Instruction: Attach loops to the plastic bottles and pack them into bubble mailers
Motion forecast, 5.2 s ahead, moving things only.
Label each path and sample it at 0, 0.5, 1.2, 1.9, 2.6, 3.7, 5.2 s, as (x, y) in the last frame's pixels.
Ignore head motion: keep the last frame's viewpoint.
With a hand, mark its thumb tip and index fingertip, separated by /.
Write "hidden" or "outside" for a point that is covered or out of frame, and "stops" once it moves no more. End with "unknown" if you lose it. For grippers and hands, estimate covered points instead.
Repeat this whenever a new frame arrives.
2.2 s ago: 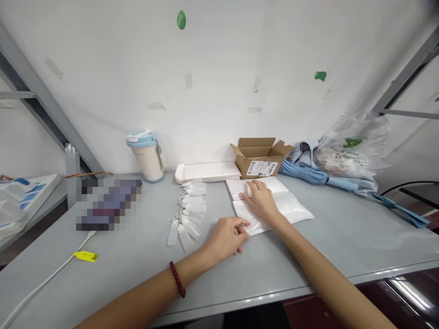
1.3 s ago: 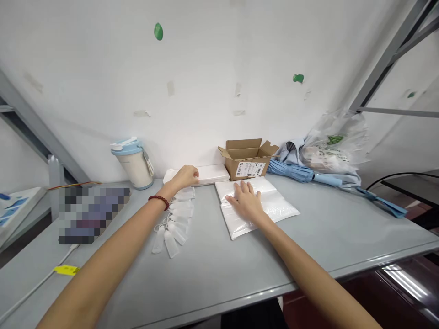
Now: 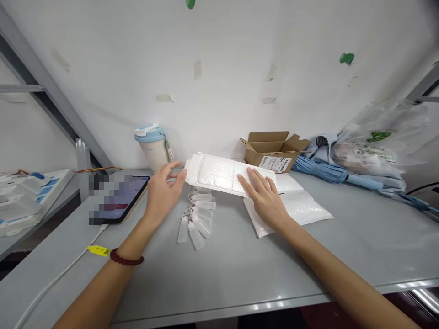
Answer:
white bubble mailer: (230, 175) (236, 197) (246, 194) stops
small plastic bottle with loop: (202, 227) (202, 227) (202, 227) (203, 216) (201, 215) (203, 200) (201, 212)
left hand: (188, 170)/(187, 166) (212, 191)/(213, 191) (205, 195)/(204, 202) (194, 200)/(180, 207) (200, 199)/(199, 206) (192, 186)/(186, 193) (184, 222)/(189, 208)
right hand: (261, 191)/(238, 176) (247, 214)/(234, 182) (243, 208)/(239, 183) (244, 203)/(240, 185) (244, 201)/(244, 184) (245, 201)/(243, 186) (244, 203)/(241, 188)

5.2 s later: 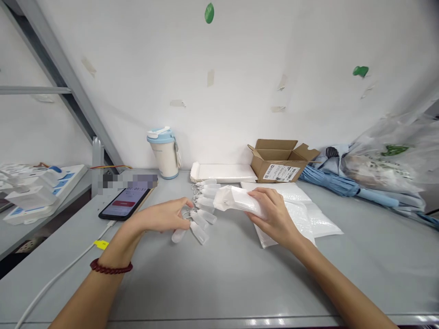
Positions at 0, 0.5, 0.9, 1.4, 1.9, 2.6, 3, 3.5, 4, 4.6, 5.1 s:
white bubble mailer: (252, 203) (252, 204) (251, 202) (252, 205) (252, 205) (245, 220) (238, 210) (241, 210) (245, 211) (250, 213) (252, 220)
small plastic bottle with loop: (179, 234) (186, 220) (208, 193) (221, 203) hidden hidden hidden hidden hidden hidden hidden
left hand: (189, 225)/(194, 211) (196, 204)/(201, 197) (215, 194)/(210, 194) (223, 208)/(228, 210) (221, 202)/(216, 194) (229, 229)/(221, 225) (225, 211)/(216, 216) (228, 215)/(226, 209) (225, 202)/(225, 208) (229, 215)/(214, 224) (223, 215)/(223, 215)
right hand: (249, 210)/(248, 196) (249, 211)/(247, 196) (249, 211)/(247, 196) (248, 214)/(245, 200) (252, 214)/(248, 198) (247, 227)/(236, 209) (252, 214)/(239, 195) (252, 216)/(231, 208) (251, 217)/(235, 201) (245, 219)/(232, 207) (242, 223)/(229, 216)

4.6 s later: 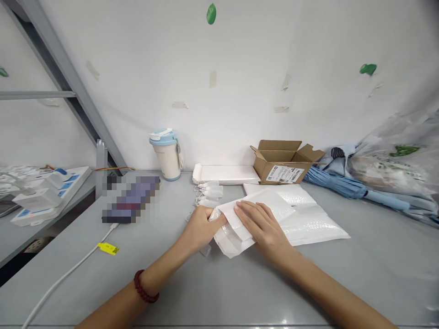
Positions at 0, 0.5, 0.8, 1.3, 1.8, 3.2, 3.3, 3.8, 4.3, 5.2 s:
white bubble mailer: (252, 218) (253, 224) (265, 213) (282, 216) (284, 195) (286, 191) stops
white bubble mailer: (226, 173) (226, 173) (226, 173) (226, 173) (226, 173) (220, 174) (216, 175) (240, 187) (259, 216) (264, 207)
small plastic bottle with loop: (205, 249) (205, 249) (205, 249) (205, 249) (205, 249) (205, 249) (205, 249) (205, 249) (205, 249) (209, 231)
left hand: (231, 218)/(216, 228) (225, 218)/(225, 218) (228, 204)/(225, 226) (237, 220)/(245, 221) (265, 194)/(255, 199) (216, 183)/(220, 182) (218, 192)/(224, 187) (216, 192)/(216, 182) (233, 211)/(233, 207) (211, 234)/(212, 231)
right hand: (248, 222)/(234, 210) (245, 226)/(231, 219) (259, 214)/(244, 206) (247, 221)/(253, 225) (272, 192)/(273, 185) (259, 203)/(269, 182) (258, 201)/(273, 176) (266, 206)/(256, 206) (251, 231)/(248, 194) (257, 214)/(252, 197)

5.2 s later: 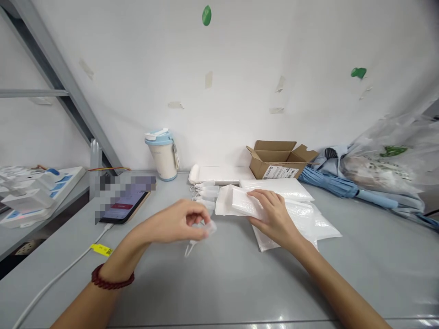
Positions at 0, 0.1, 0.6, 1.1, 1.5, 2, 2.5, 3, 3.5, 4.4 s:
white bubble mailer: (259, 207) (259, 207) (258, 207) (259, 211) (260, 203) (261, 201) (261, 203) (261, 212) (260, 217) (259, 209)
small plastic bottle with loop: (204, 230) (200, 217) (218, 195) hidden hidden hidden hidden hidden hidden hidden
small plastic bottle with loop: hidden hidden hidden hidden (209, 193) (209, 193) (210, 192) (226, 205) (230, 214) hidden
left hand: (206, 234)/(207, 231) (206, 209)/(203, 209) (217, 200)/(217, 194) (222, 213)/(227, 220) (194, 197)/(197, 201) (192, 203)/(195, 204) (195, 193)/(196, 195) (224, 213)/(233, 216) (221, 215)/(227, 219) (204, 197)/(208, 195)
right hand: (252, 214)/(247, 197) (252, 214)/(247, 197) (250, 216)/(248, 196) (251, 217)/(246, 199) (254, 210)/(254, 193) (254, 207)/(255, 192) (253, 209)/(251, 195) (250, 215)/(245, 202) (245, 225)/(238, 206) (248, 216)/(244, 200)

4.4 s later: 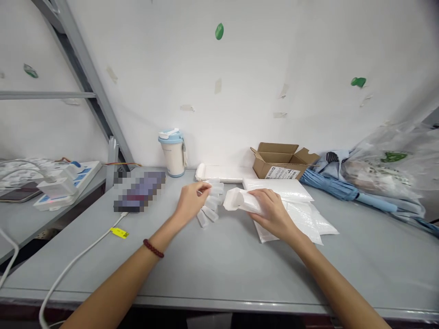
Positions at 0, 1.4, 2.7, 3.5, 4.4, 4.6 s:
white bubble mailer: (261, 205) (307, 219) (292, 228) (261, 216) (257, 219) (256, 225)
small plastic bottle with loop: (215, 189) (227, 184) (238, 214) (236, 213) hidden hidden
left hand: (210, 191)/(214, 190) (212, 184)/(211, 187) (226, 204)/(227, 209) (234, 208)/(238, 214) (242, 213)/(231, 220) (237, 216)/(223, 220)
right hand: (250, 211)/(247, 196) (297, 222)/(321, 202) (286, 233)/(309, 206) (251, 219)/(243, 202) (253, 227)/(241, 206) (251, 230)/(236, 213)

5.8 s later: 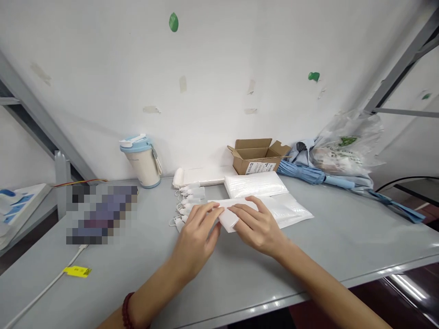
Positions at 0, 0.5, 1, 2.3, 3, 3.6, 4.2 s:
white bubble mailer: (250, 213) (266, 201) (271, 208) (275, 211) stops
left hand: (215, 222)/(227, 210) (253, 208)/(245, 221) (253, 216)/(249, 227) (234, 180)/(233, 182) (234, 182)/(233, 184) (234, 186)/(232, 186) (211, 181)/(208, 175)
right hand: (238, 218)/(234, 227) (252, 189)/(253, 187) (246, 193)/(247, 198) (257, 184)/(261, 171) (254, 189)/(258, 181) (254, 188)/(257, 180) (247, 195)/(247, 181)

